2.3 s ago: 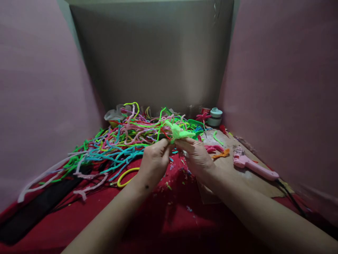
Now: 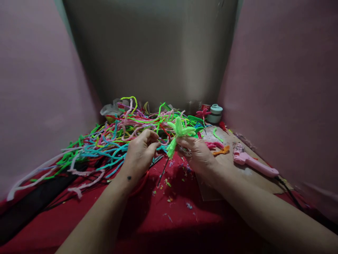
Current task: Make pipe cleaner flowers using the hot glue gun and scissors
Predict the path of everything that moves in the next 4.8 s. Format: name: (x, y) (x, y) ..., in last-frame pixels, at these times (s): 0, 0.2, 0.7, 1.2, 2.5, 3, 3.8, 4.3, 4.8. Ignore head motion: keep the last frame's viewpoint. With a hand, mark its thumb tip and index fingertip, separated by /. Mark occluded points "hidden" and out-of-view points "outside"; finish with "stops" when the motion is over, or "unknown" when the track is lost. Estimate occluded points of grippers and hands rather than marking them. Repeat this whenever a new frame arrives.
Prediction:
green pipe cleaner flower: (178, 133) (178, 134) (177, 136) (176, 134) (179, 141) (176, 141) (170, 151) (167, 157) (169, 155)
left hand: (161, 143)/(160, 141) (177, 149)/(173, 141) (172, 146)/(174, 151) (174, 145)/(172, 155) (175, 144)/(173, 160) (174, 143)/(172, 156) (164, 132)/(165, 136) (168, 138)/(173, 128) (175, 139)/(173, 137)
right hand: (176, 139)/(178, 143) (176, 140)/(178, 144) (174, 143)/(173, 146) (173, 143)/(168, 145) unknown

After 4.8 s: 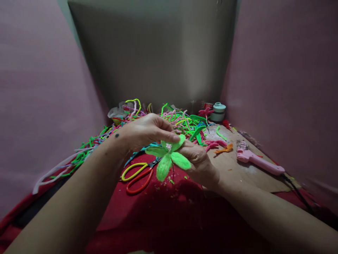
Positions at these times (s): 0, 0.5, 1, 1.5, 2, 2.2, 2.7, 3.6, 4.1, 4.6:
green pipe cleaner flower: (169, 153) (172, 145) (175, 142) (174, 145) (175, 144) (176, 140) (178, 139) (184, 129) (184, 128) (181, 125)
left hand: (175, 138)/(172, 136) (170, 155)/(171, 153) (172, 146)/(174, 146) (174, 148)/(174, 148) (173, 144)/(172, 145) (164, 135)/(161, 133) (187, 150)/(182, 123) (188, 143)/(184, 139) (182, 140)/(184, 147) (180, 137)/(181, 143)
right hand: (172, 157)/(174, 167) (174, 152)/(169, 157) (176, 149)/(169, 151) (176, 151)/(172, 159) (176, 149)/(177, 160) (177, 147)/(179, 157) (177, 147)/(173, 150) (184, 131)/(183, 136) (183, 131)/(181, 134) (182, 132)/(176, 134)

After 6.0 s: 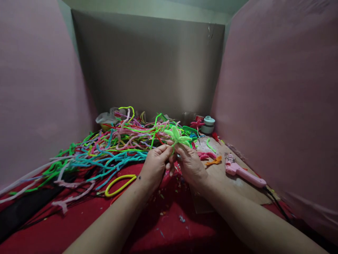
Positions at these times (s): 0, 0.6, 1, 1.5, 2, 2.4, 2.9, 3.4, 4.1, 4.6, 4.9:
green pipe cleaner flower: (177, 138) (175, 139) (177, 139) (179, 142) (175, 130) (174, 134) (172, 134) (174, 135) stops
left hand: (175, 147)/(174, 156) (173, 148)/(171, 158) (175, 149)/(174, 153) (175, 153)/(174, 160) (176, 139)/(170, 148) (171, 142)/(171, 150) (169, 143)/(171, 150) (172, 146)/(169, 152) (151, 133)/(154, 131) (155, 141)/(156, 128) (156, 144)/(156, 129)
right hand: (175, 145)/(167, 143) (172, 146)/(170, 152) (175, 145)/(175, 151) (175, 147)/(174, 146) (170, 136)/(170, 138) (172, 139)/(168, 143) (170, 142)/(169, 142) (172, 141)/(173, 143) (174, 143)/(174, 142) stops

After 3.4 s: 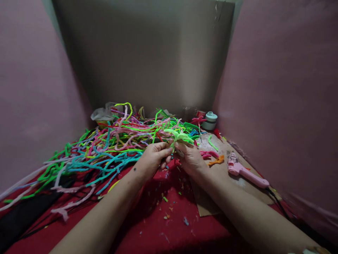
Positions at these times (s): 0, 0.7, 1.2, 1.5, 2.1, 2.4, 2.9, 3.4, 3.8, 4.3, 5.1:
left hand: (175, 149)/(172, 155) (152, 135)/(155, 134) (157, 144)/(157, 130) (158, 148)/(158, 132) (157, 148)/(156, 129) (148, 142)/(151, 127) (148, 138)/(149, 130) (162, 141)/(162, 137) (169, 155)/(168, 155) (175, 147)/(171, 156) (176, 151)/(173, 156)

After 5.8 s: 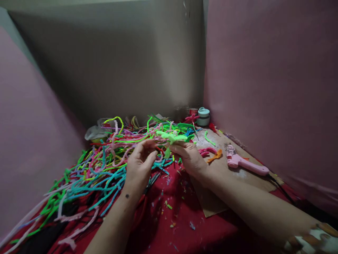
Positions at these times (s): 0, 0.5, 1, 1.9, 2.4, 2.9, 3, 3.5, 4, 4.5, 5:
green pipe cleaner flower: (171, 139) (170, 146) (166, 147) (166, 149) (167, 150) (164, 154) (163, 156) (170, 141) (171, 144) (167, 143) (167, 142)
left hand: (159, 151)/(154, 143) (152, 153)/(163, 168) (172, 160)/(171, 166) (149, 147)/(157, 160) (159, 157)/(157, 165) (144, 144)/(147, 156) (143, 145)/(144, 160) (163, 153)/(161, 149) (165, 163)/(169, 164) (167, 156)/(166, 165) (168, 153)/(167, 159)
right hand: (170, 146)/(169, 150) (171, 151)/(173, 162) (170, 153)/(171, 161) (168, 155)/(169, 162) (166, 158)/(165, 161) (164, 160)/(164, 166) (163, 163)/(163, 170) (169, 147)/(167, 148) (167, 151)/(165, 154) (164, 153)/(163, 151) (166, 150)/(166, 154)

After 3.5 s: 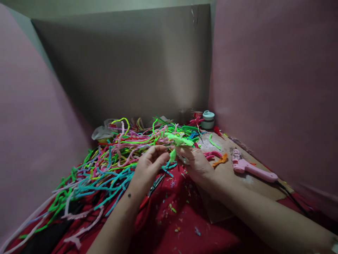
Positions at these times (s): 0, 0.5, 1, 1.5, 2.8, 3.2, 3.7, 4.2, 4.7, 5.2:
left hand: (170, 154)/(167, 150) (170, 164)/(175, 165) (173, 157)/(172, 166) (174, 154)/(174, 160) (172, 157)/(173, 164) (171, 162)/(172, 166) (173, 157)/(168, 168) (174, 160)/(173, 167) (172, 159)/(170, 165) (173, 157)/(173, 164)
right hand: (176, 148)/(174, 149) (173, 153)/(172, 155) (171, 154)/(170, 152) (173, 151)/(173, 156) (172, 154)/(170, 153) (172, 155)/(171, 153) (172, 155)/(170, 156) (173, 155)/(173, 155) (170, 159)/(169, 155) (172, 155)/(170, 155)

